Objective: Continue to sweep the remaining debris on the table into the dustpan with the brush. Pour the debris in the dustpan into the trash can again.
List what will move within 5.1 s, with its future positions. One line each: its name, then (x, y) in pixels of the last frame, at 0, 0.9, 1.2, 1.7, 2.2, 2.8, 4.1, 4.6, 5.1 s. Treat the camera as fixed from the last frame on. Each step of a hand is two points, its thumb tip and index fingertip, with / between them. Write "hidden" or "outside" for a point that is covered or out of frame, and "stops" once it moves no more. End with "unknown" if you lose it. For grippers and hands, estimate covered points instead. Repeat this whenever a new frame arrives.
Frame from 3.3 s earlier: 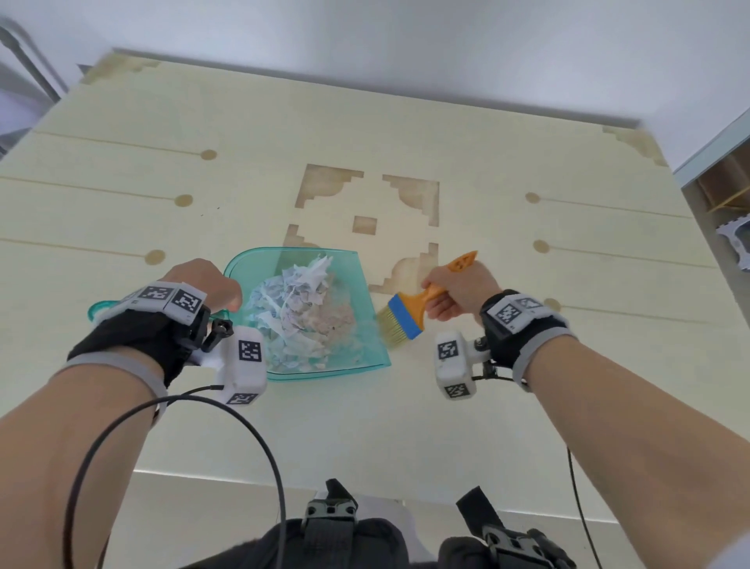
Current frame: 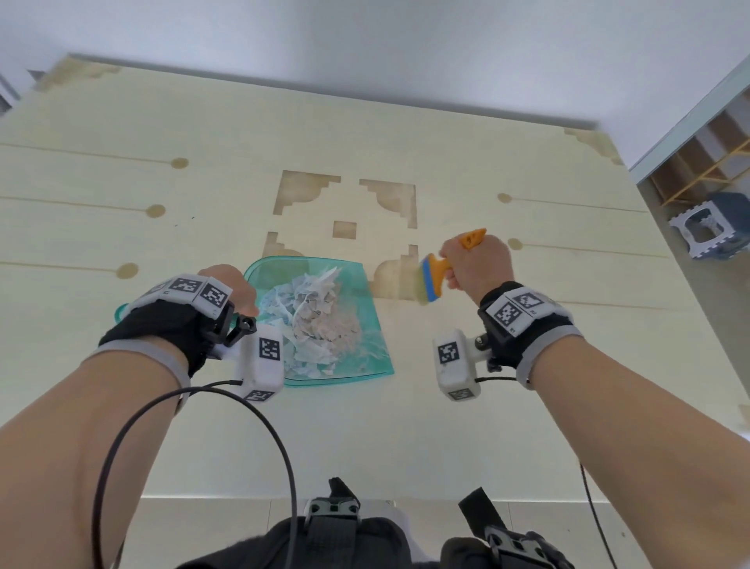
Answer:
translucent teal dustpan: (316, 321) (281, 327) (269, 330) (258, 332) (255, 330) (251, 333) outside outside outside
orange and blue brush: (443, 270) (396, 314) (400, 269) (371, 271) (374, 298) (333, 296) outside outside outside
pile of shredded paper debris: (312, 321) (312, 321) (312, 321) (312, 321) (312, 321) (242, 334) outside outside outside
left hand: (244, 305)/(232, 306) (206, 315)/(186, 317) (194, 322)/(171, 325) (187, 321)/(161, 330) (182, 322)/(156, 332) (176, 329)/(152, 341) outside outside outside
right hand: (448, 245)/(447, 267) (396, 289)/(401, 309) (407, 243)/(408, 266) (375, 250)/(371, 268) (368, 266)/(377, 287) (333, 273)/(339, 291) outside outside outside

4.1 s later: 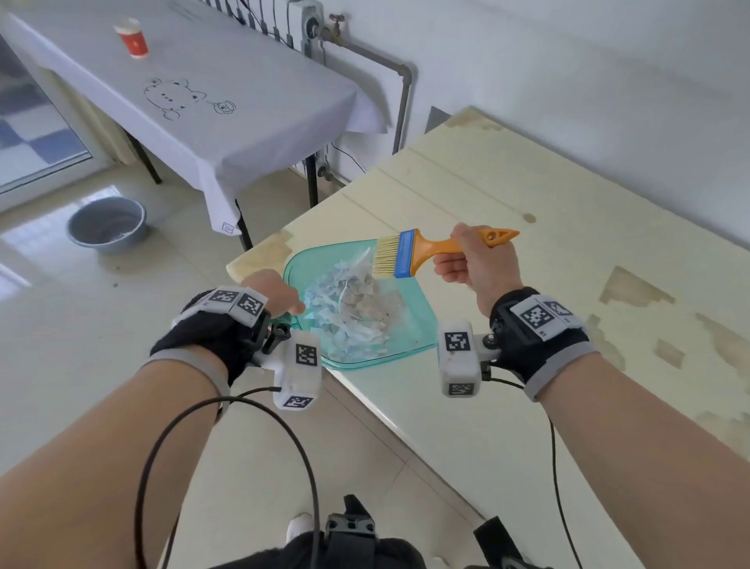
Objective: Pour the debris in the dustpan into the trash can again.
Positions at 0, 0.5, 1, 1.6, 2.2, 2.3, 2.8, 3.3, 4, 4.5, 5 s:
translucent teal dustpan: (357, 305) (234, 248) (125, 246) (132, 287) (172, 316) (174, 316) (165, 314) (164, 306) (151, 309) (154, 312) (162, 309)
orange and blue brush: (436, 248) (280, 181) (147, 170) (158, 243) (212, 281) (216, 282) (220, 286) (177, 308) (180, 305) (204, 296) (199, 302)
pile of shredded paper debris: (353, 310) (215, 240) (84, 221) (90, 262) (151, 288) (161, 286) (146, 277) stops
left hand: (294, 305)/(279, 308) (172, 265)/(161, 270) (63, 257)/(54, 260) (82, 299)/(76, 300) (141, 329)/(137, 329) (149, 335)/(142, 332) (142, 320)/(137, 322) (136, 321)/(134, 324) (123, 322)/(119, 324) (123, 324)/(119, 325) (130, 320)/(130, 322)
right hand: (454, 230)/(449, 241) (290, 165)/(292, 170) (153, 152)/(157, 159) (163, 239)/(162, 239) (216, 276)/(216, 278) (221, 277)/(220, 279) (225, 281)/(224, 283) (182, 300)/(186, 302) (185, 297)/(187, 304) (209, 293)/(207, 301) (204, 299)/(200, 300)

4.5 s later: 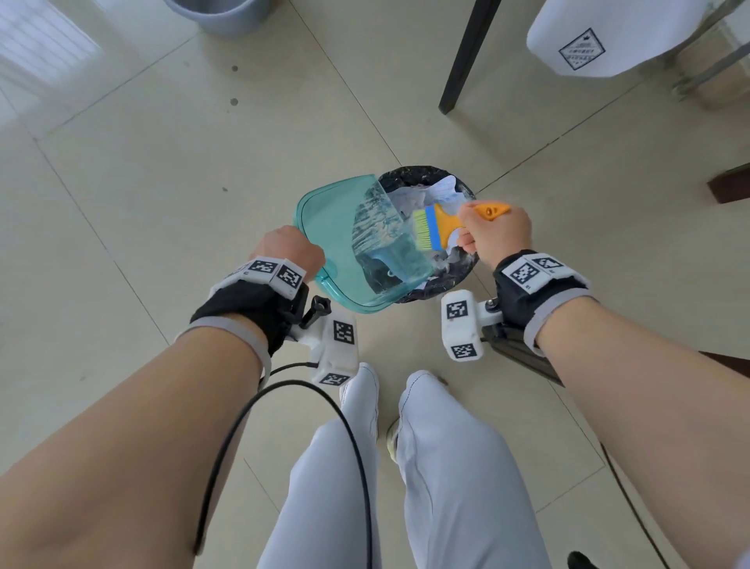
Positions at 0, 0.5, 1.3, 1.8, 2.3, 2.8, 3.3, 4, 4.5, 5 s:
translucent teal dustpan: (361, 243) (375, 238) (383, 247) (376, 257) (374, 260) (385, 259) (385, 256) (365, 235) (359, 229) (359, 240)
orange and blue brush: (454, 222) (439, 231) (456, 214) (446, 214) (428, 201) (385, 217) (415, 224) (398, 266) (465, 236) (447, 215)
left hand: (306, 256)/(304, 264) (320, 253)/(319, 255) (323, 261)/(320, 260) (316, 268)/(317, 261) (321, 274)/(320, 263) (330, 267)/(328, 261) (329, 266)/(325, 252) (314, 260)/(307, 243) (304, 255)/(303, 239) (303, 266)/(297, 247)
right hand: (465, 217)/(458, 234) (450, 226)/(441, 228) (466, 211)/(454, 219) (456, 213)/(446, 217) (442, 193)/(437, 200) (399, 211)/(394, 207) (429, 223)/(421, 220) (409, 250)/(407, 253) (474, 226)/(465, 242) (459, 213)/(445, 213)

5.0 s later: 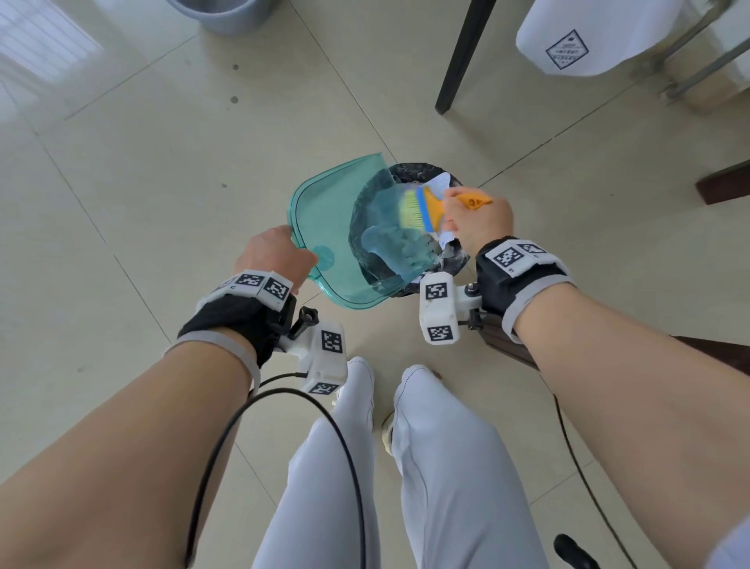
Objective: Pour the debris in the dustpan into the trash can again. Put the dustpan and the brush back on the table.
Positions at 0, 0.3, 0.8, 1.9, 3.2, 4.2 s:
translucent teal dustpan: (356, 231) (354, 214) (419, 139) hidden hidden hidden
orange and blue brush: (441, 208) (475, 199) outside hidden hidden outside
left hand: (302, 255)/(296, 237) (292, 244)/(282, 231) (267, 154)/(262, 162) unknown
right hand: (452, 205)/(438, 206) (489, 185)/(478, 206) outside unknown

